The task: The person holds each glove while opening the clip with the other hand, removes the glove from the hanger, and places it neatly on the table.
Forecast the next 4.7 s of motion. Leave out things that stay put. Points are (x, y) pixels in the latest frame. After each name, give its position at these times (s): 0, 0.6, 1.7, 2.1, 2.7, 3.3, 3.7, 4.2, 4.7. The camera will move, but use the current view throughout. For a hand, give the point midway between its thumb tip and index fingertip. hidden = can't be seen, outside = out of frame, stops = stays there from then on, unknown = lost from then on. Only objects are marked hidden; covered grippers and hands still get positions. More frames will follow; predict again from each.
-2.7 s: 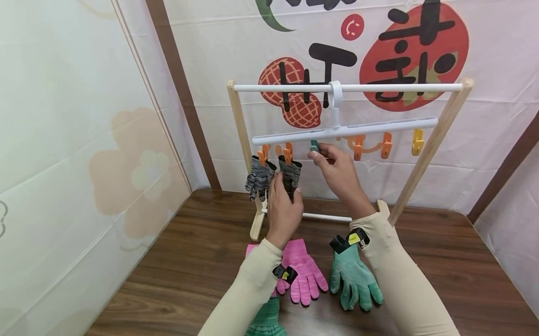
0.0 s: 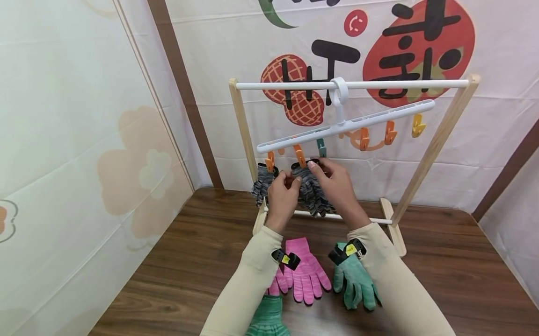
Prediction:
gray striped glove: (310, 189) (311, 193) (314, 204) (318, 217) (322, 261) (336, 302) (334, 317) (329, 324) (329, 324)
left hand: (288, 177) (288, 178) (292, 190) (295, 202) (303, 239) (313, 281) (311, 303) (310, 311) (309, 307)
right hand: (299, 161) (287, 150) (287, 151) stops

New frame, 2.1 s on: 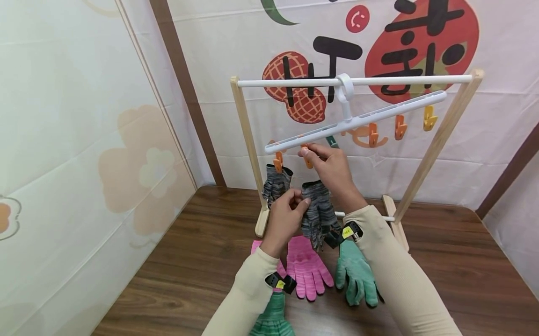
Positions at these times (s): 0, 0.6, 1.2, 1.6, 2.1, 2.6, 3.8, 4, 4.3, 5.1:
gray striped glove: (320, 215) (326, 259) (340, 299) (337, 313) (331, 320) (330, 320) (329, 324) stops
gray striped glove: (276, 184) (276, 184) (276, 184) (276, 184) (276, 184) (276, 184) (276, 184) (276, 184) (285, 194) (294, 193)
left hand: (297, 199) (305, 237) (315, 278) (313, 300) (312, 308) (311, 304) (254, 197) (253, 186) (260, 181) (263, 182)

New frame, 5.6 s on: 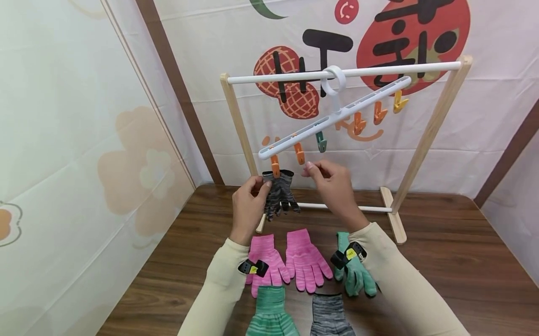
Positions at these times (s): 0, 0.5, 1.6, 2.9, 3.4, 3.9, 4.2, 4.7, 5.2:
gray striped glove: (280, 193) (278, 197) (283, 203) (343, 281) (369, 312) (381, 330) (379, 332) (377, 329) (376, 328)
left hand: (258, 182) (257, 183) (260, 188) (319, 259) (346, 278) (356, 297) (357, 306) (358, 308) (355, 311)
right hand: (294, 167) (272, 166) (260, 160) stops

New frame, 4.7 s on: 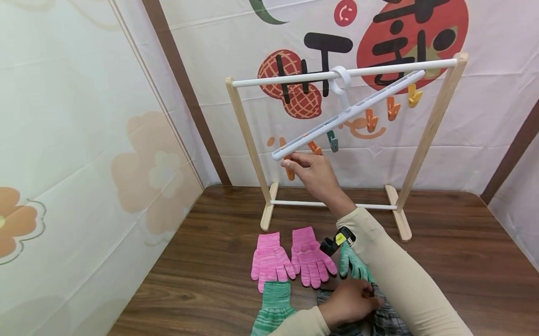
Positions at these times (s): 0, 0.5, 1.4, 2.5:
white hanger with colored clips: (349, 114) (349, 114) (346, 115) (332, 117)
left hand: (368, 300) (366, 303) (348, 276) (316, 259)
right hand: (272, 160) (271, 159) (265, 156) (259, 152)

